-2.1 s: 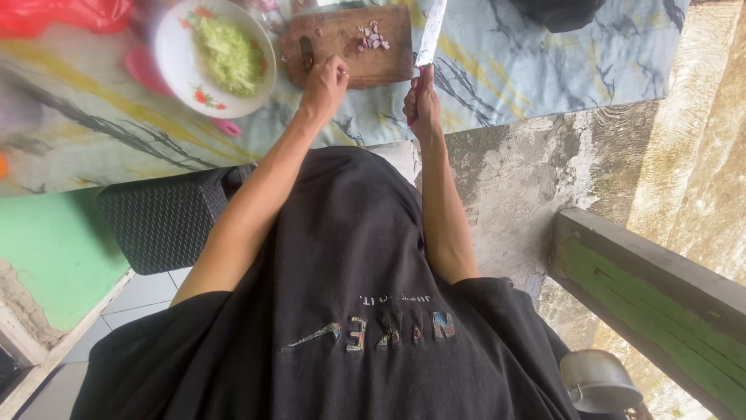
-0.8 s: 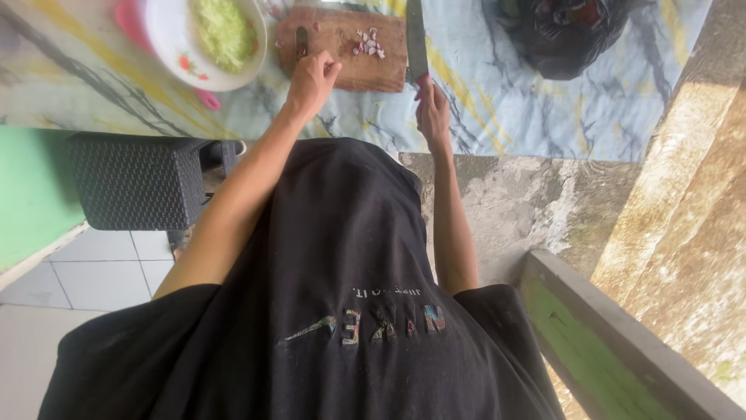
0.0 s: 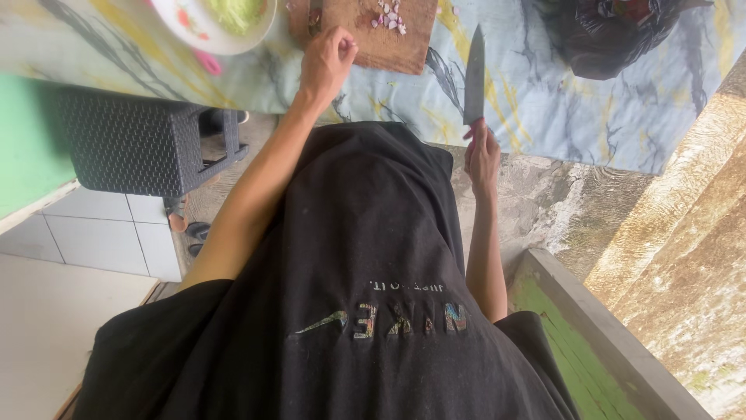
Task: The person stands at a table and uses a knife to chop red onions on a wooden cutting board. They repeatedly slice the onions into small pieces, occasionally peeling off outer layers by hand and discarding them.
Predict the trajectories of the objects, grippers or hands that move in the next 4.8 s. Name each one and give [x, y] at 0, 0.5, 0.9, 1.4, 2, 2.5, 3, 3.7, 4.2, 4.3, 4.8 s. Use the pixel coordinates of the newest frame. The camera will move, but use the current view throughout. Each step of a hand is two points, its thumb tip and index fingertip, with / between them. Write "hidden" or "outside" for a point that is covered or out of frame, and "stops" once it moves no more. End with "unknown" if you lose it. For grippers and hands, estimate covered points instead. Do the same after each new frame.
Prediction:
knife with pink handle: [474, 96] [401, 50] [391, 59] [403, 54] [385, 53] [387, 45] [381, 49] [386, 53] stops
left hand: [355, 47]/[348, 40] [353, 35]/[348, 35] [367, 43]/[351, 26] [373, 38]/[372, 34] [366, 11]/[364, 7] [367, 12]/[366, 14] [362, 11]/[365, 12] [370, 14]/[369, 9] [369, 17]/[370, 11] [370, 19]/[367, 15] [368, 13]/[367, 5]
right hand: [480, 120]/[462, 136] [406, 67]/[405, 68] [394, 77]/[396, 80] [401, 76]/[400, 78] [393, 88]/[396, 86] [393, 80]/[399, 85] [384, 84]/[393, 86] [386, 91]/[391, 89] [392, 92]/[394, 85] stops

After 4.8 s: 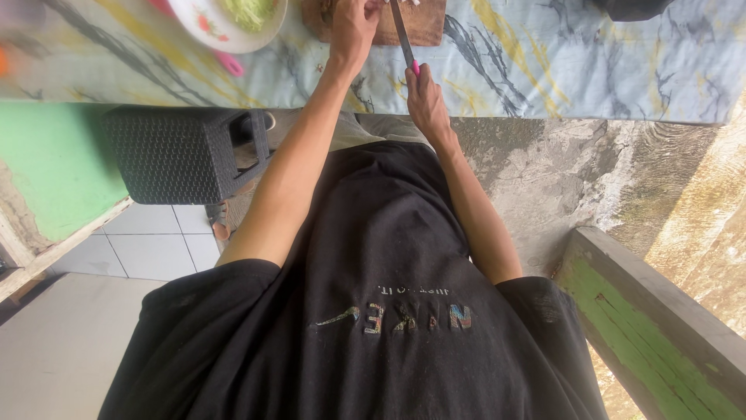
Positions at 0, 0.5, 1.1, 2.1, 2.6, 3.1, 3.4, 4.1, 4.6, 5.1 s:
knife with pink handle: [404, 42] [398, 45] [396, 44] [395, 46] [394, 51] [405, 53] [430, 65] [434, 79] [404, 70] [425, 62]
left hand: [379, 5]/outside [379, 3]/outside [373, 7]/[361, 3] [371, 5]/[355, 7] [371, 9]/[360, 10] [375, 4]/[360, 1] [385, 5]/[381, 1] [403, 22]/[402, 15] [359, 1]/outside [342, 48]/[337, 36]
right hand: [413, 82]/[412, 72] [407, 83]/[407, 73] [401, 73]/[411, 78] [402, 77]/[411, 80] [401, 79]/[410, 85] [414, 86]/[422, 93] [434, 87]/[445, 95] [440, 105]/[449, 99] [426, 96]/[433, 105] [446, 82]/[445, 111]

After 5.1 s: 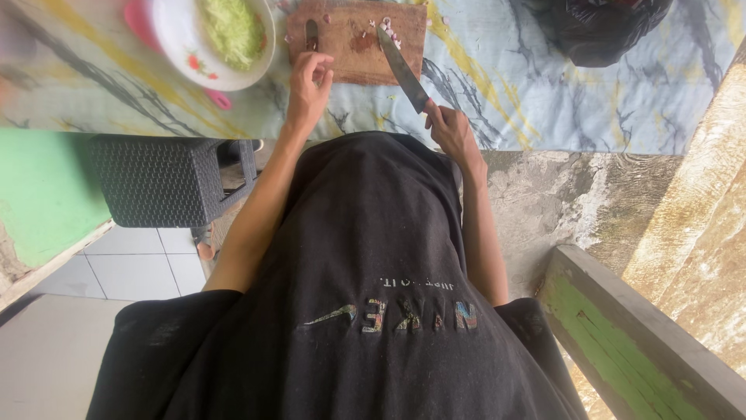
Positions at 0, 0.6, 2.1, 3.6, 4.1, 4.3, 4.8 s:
knife with pink handle: [410, 84] [397, 71] [444, 41] [472, 39] stops
small whole red onion: hidden hidden hidden hidden [340, 37] [375, 53] [407, 58]
left hand: [333, 71]/[329, 60] [317, 76]/[310, 58] [336, 85]/[336, 77] [316, 42]/[319, 20] [335, 40]/[337, 36] [361, 63]/[366, 55] [393, 59]/[393, 53]
right hand: [431, 102]/[430, 129] [439, 98]/[438, 120] [454, 94]/[462, 86] [453, 91]/[461, 81] [422, 57]/[418, 41] [390, 76]/[391, 44] [401, 70]/[399, 53]

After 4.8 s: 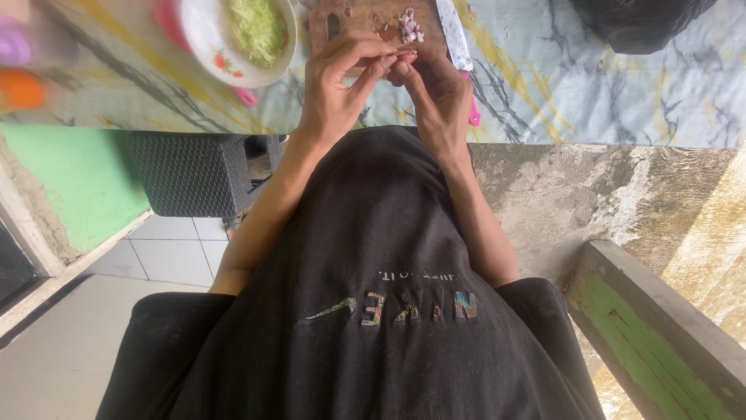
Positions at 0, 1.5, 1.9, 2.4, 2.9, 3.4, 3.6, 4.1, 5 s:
knife with pink handle: [459, 51] [459, 51] [459, 51] [459, 51] [459, 51] [454, 50] [457, 51] [425, 55] [393, 59]
small whole red onion: [406, 56] [423, 43] [413, 45] [414, 43] [408, 49] [373, 33] [378, 44] stops
right hand: [402, 68]/[399, 51] [422, 52]/[422, 35] [414, 52]/[412, 35] [410, 56]/[416, 34] [413, 57]/[411, 40] [444, 81]/[465, 61] [453, 86]/[467, 73] [440, 78]/[441, 78] [408, 89]/[417, 88]

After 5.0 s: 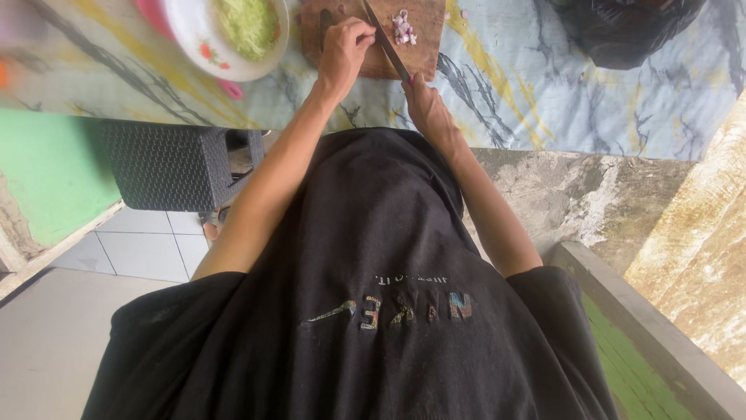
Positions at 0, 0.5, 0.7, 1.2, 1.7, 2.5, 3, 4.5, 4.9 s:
knife with pink handle: [393, 56] [438, 60] [468, 53] [458, 28] stops
small whole red onion: [374, 35] [375, 32] [387, 38] [417, 61] [406, 69] [379, 50] [376, 54] [393, 66] [395, 68]
left hand: [373, 38]/[373, 31] [372, 39]/[372, 28] [379, 47]/[380, 29] [401, 71]/[406, 53] [402, 83]/[407, 56] [383, 68]/[381, 39] [382, 69]/[379, 42] [388, 80]/[385, 53] [396, 81]/[392, 64]
right hand: [405, 87]/[414, 86] [443, 87]/[444, 95] [460, 80]/[469, 78] [435, 67]/[428, 46] [421, 68]/[423, 55] [449, 32]/[452, 21] [449, 14]/[444, 8] [411, 72]/[410, 64] [408, 74]/[407, 63]

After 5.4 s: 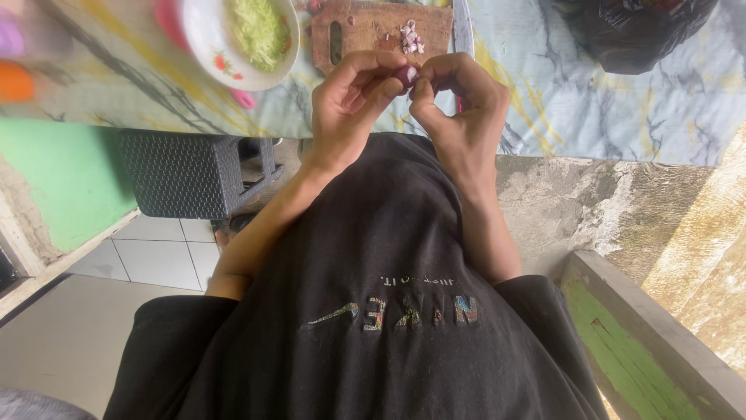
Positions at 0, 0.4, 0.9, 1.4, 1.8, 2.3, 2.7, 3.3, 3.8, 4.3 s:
small whole red onion: [407, 76] [414, 72] [443, 59] [516, 62] [529, 46] [525, 50] [515, 34] [496, 37] [491, 34] [484, 32]
left hand: [397, 87]/[397, 59] [401, 80]/[408, 57] [438, 78]/[444, 41] [501, 69]/[519, 44] [512, 50]/[530, 22] [515, 48]/[528, 34] [506, 53]/[522, 21] [479, 26]/[495, 44] [469, 18]/[483, 36] [472, 35]/[477, 28]
right hand: [422, 84]/[423, 79] [427, 77]/[427, 75] [453, 65]/[455, 57] [519, 74]/[523, 75] [536, 58]/[541, 40] [542, 58]/[540, 50] [530, 52]/[532, 39] [526, 57]/[511, 53] [506, 62]/[492, 53] [505, 55]/[507, 39]

